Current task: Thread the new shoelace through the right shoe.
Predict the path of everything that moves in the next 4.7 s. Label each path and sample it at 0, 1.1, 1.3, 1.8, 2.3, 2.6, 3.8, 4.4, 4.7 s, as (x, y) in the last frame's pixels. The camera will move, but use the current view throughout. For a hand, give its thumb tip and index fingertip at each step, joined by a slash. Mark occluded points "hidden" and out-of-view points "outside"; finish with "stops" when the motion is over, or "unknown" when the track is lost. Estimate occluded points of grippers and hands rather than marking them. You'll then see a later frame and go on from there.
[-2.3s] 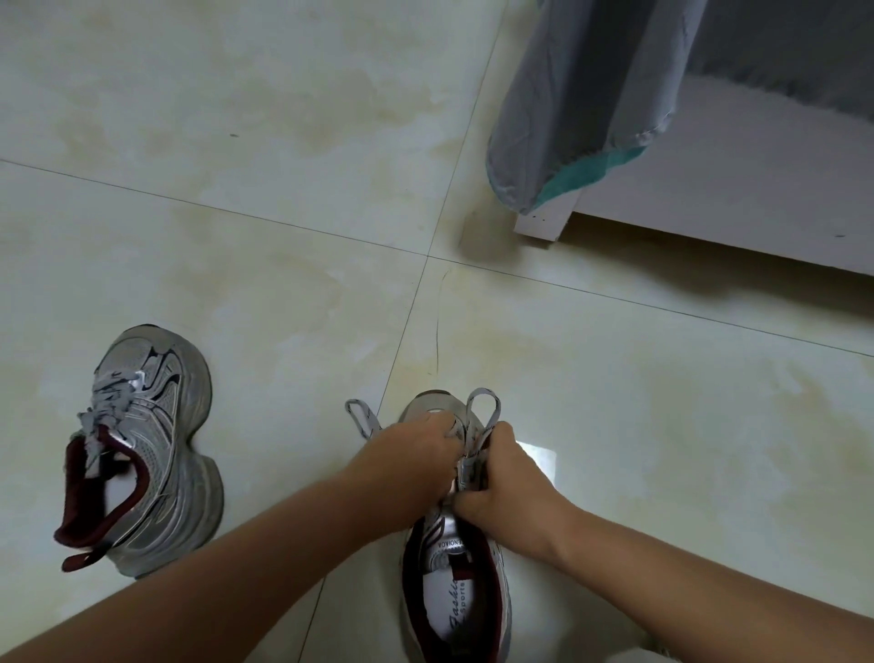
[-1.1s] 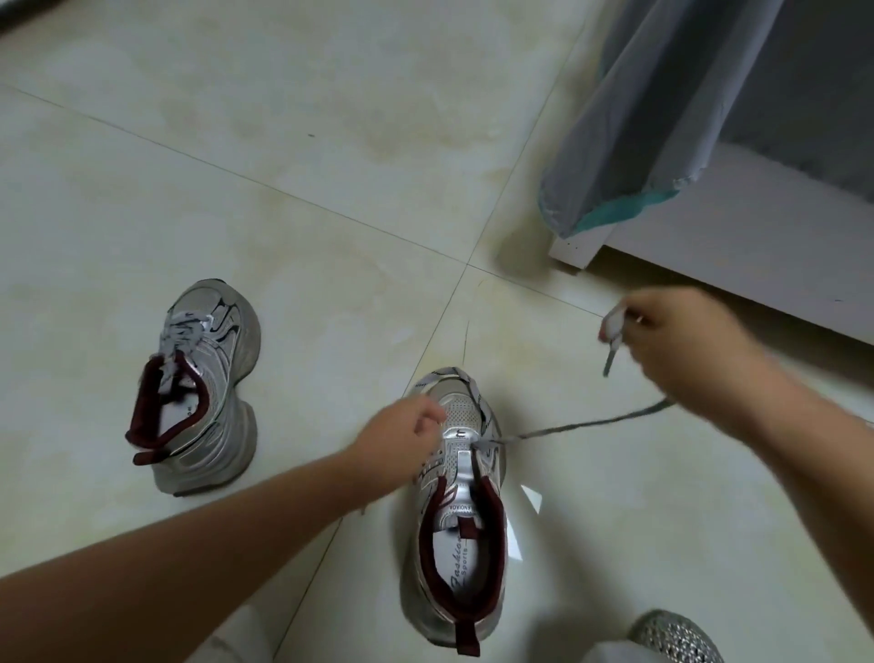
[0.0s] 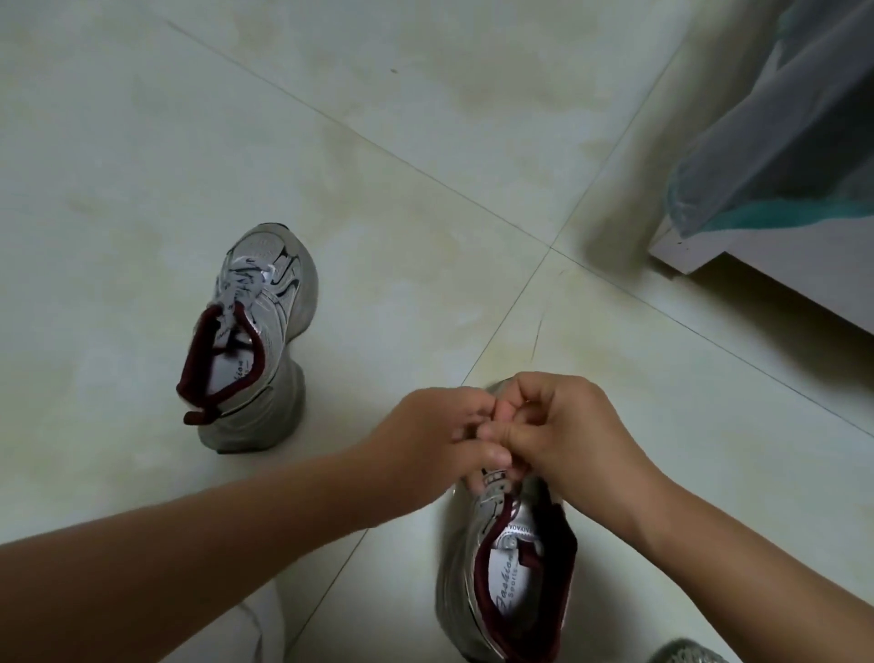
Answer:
gray flat shoelace: (494, 474) (508, 441) (432, 373) (495, 371) (500, 447) (490, 369) (490, 390) (604, 445) (567, 420)
left hand: (505, 454)/(501, 453) (496, 412)/(490, 421) (500, 411)/(505, 422) (506, 438)/(510, 441) (508, 456)/(488, 457) (519, 485)/(502, 444) (487, 454)/(487, 459) (472, 448)/(462, 407) (512, 467)/(524, 380)
right hand: (476, 422)/(495, 432) (516, 446)/(513, 428) (513, 441)/(505, 418) (503, 442)/(515, 427) (526, 516)/(533, 475) (532, 456)/(515, 437) (515, 439)/(498, 438) (772, 319)/(817, 348) (509, 472)/(538, 461)

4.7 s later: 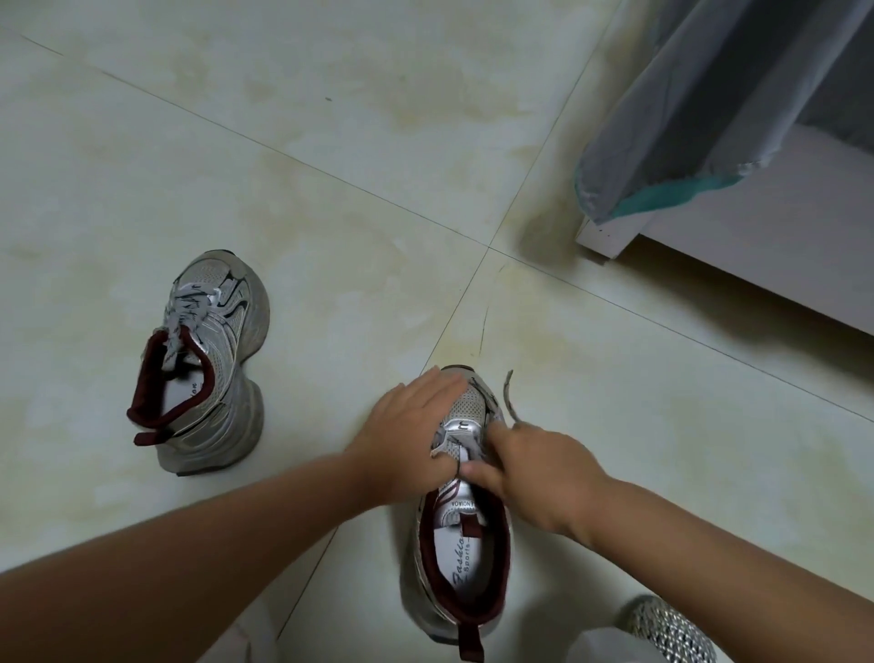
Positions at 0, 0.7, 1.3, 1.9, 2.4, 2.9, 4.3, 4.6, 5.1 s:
silver sneaker with maroon lining: (460, 506) (479, 491) (476, 499) (476, 499) (476, 499) (476, 499) (470, 488) stops
gray flat shoelace: (507, 401) (518, 445) (585, 390) (644, 432) (507, 366) (381, 468) (408, 431) (427, 393) (447, 409)
left hand: (458, 450)/(467, 370) (474, 433)/(484, 387) (568, 321)/(577, 376) (609, 97)/(706, 149) (533, 92)/(589, 107) (424, 332)/(447, 371) (484, 479)/(451, 447) (477, 469)/(464, 411) (476, 446)/(463, 416)
right hand: (456, 455)/(486, 443) (483, 391)/(520, 426) (602, 308)/(623, 336) (737, 144)/(687, 239) (510, 252)/(513, 335) (522, 363)/(506, 372) (448, 424)/(444, 424) (469, 394)/(475, 402) (480, 397)/(485, 403)

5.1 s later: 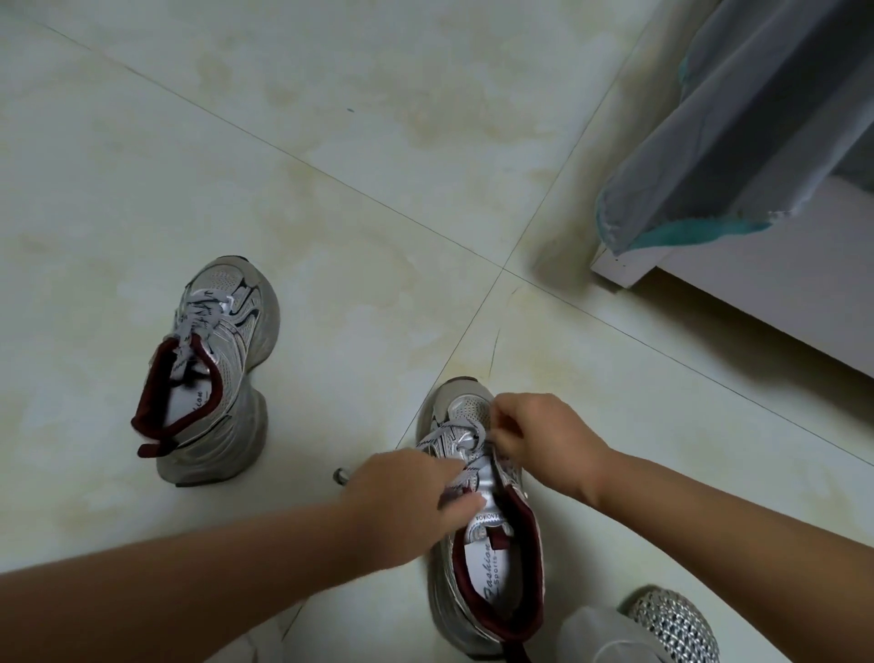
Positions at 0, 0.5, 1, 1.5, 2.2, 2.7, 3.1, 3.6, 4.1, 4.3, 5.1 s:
gray flat shoelace: (457, 435) (562, 231) (658, 197) (522, 463) (479, 447) (473, 447) (482, 438) (493, 445) (500, 450) (503, 460) (476, 441)
left hand: (488, 478)/(473, 443) outside outside (350, 398)/(344, 406) (462, 470)/(442, 482) (475, 463)/(460, 456) (474, 467)/(458, 460) (470, 459)/(472, 447) (485, 448)/(484, 442) (488, 448)/(489, 453) (473, 441)/(471, 444)
right hand: (492, 425)/(497, 432) (485, 385)/(445, 320) (619, 200)/(551, 255) (607, 389)/(581, 396) (489, 438)/(495, 439) (485, 428)/(494, 433) (486, 450)/(496, 445) (491, 425)/(502, 438) (505, 449)/(520, 469) (507, 453)/(505, 459) (473, 461)/(451, 436)

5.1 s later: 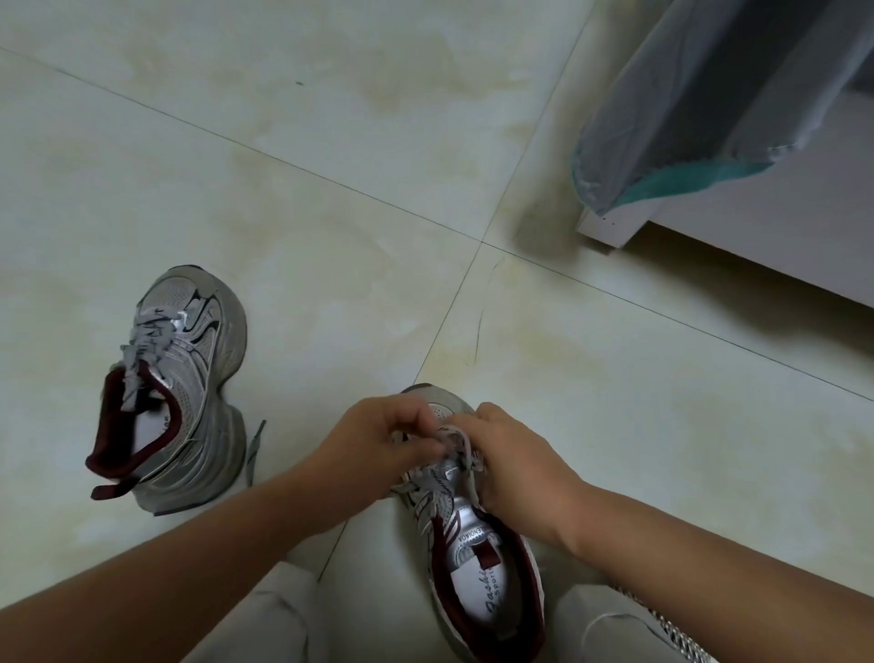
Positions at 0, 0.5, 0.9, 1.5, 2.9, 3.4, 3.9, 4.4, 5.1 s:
gray flat shoelace: (452, 444) (458, 449) (432, 455) (447, 456) (511, 486) (500, 454) (536, 507) (477, 461) (474, 455)
left hand: (447, 447)/(443, 452) (421, 491)/(408, 482) (448, 445)/(465, 422) (439, 425)/(450, 475) (472, 313)/(503, 340) (530, 367)/(531, 378) (475, 467)/(496, 459) (454, 484)/(455, 478) (460, 480)/(451, 481)
right hand: (453, 465)/(427, 440) (480, 408)/(466, 427) (429, 447)/(411, 444) (433, 455)/(440, 465) (531, 372)/(524, 417) (495, 414)/(487, 377) (533, 411)/(544, 392) (486, 439)/(473, 454) (485, 462)/(480, 456)

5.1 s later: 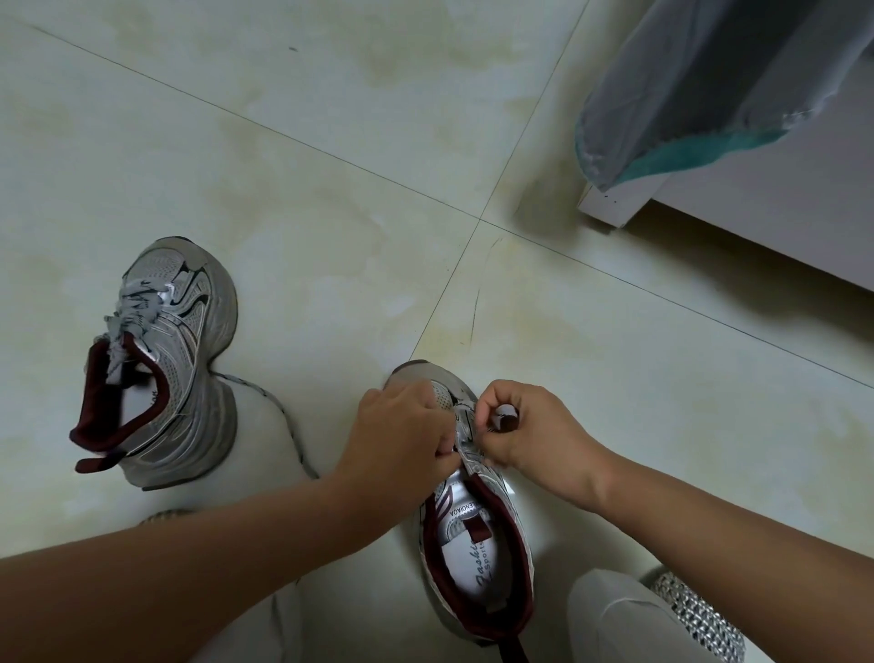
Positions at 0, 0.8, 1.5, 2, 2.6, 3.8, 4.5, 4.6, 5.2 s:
silver sneaker with maroon lining: (466, 504) (465, 503) (463, 497) (461, 496) stops
gray flat shoelace: (471, 432) (476, 436) (464, 425) (409, 446) (453, 435) (453, 432) (452, 421) (478, 417) (489, 366)
left hand: (456, 458)/(447, 458) (470, 446)/(463, 441) (458, 439)/(447, 448) (364, 405)/(352, 418) (437, 455)/(426, 459) (434, 425)/(419, 439) (416, 347)/(414, 325) (426, 399)/(424, 382) (437, 403)/(431, 404)
right hand: (482, 440)/(477, 433) (468, 440)/(480, 444) (477, 448)/(502, 406) (469, 440)/(478, 408) (469, 412)/(481, 437) (453, 458)/(476, 441) (510, 355)/(507, 395) (546, 346)/(537, 377) (409, 443)/(410, 429)

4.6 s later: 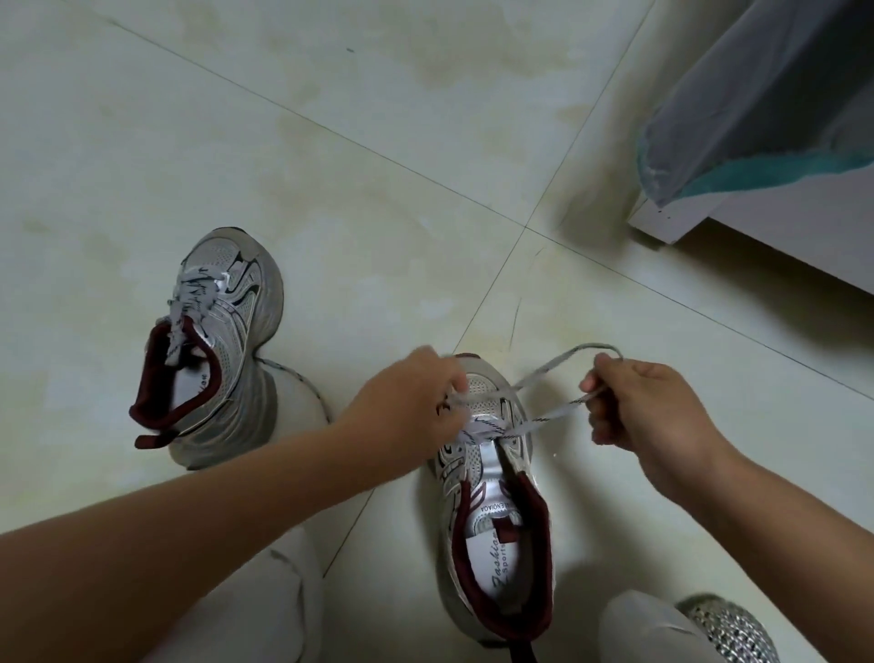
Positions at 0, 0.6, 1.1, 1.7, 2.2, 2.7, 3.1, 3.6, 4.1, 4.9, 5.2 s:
silver sneaker with maroon lining: (489, 499) (493, 501) (494, 482) (491, 471) stops
gray flat shoelace: (519, 427) (536, 376) (489, 394) (499, 339) (503, 370) (499, 370) (497, 369) (496, 367) (511, 391) (547, 374) (544, 364)
left hand: (468, 404)/(467, 387) (482, 409)/(474, 409) (478, 384)/(450, 407) (376, 368)/(381, 394) (426, 390)/(437, 400) (442, 411)/(441, 413) (438, 392)/(423, 405) (472, 419)/(458, 413) (465, 424)/(431, 416) (451, 421)/(445, 419) (479, 428)/(470, 426)
right hand: (593, 360)/(584, 391) (451, 447)/(451, 433) (515, 383)/(517, 377) (570, 331)/(553, 354) (519, 382)/(527, 376) (472, 416)/(466, 418) (470, 417)/(463, 413) (473, 419)/(465, 434) (577, 332)/(601, 337) (683, 295)/(711, 344) (632, 280)/(650, 325)

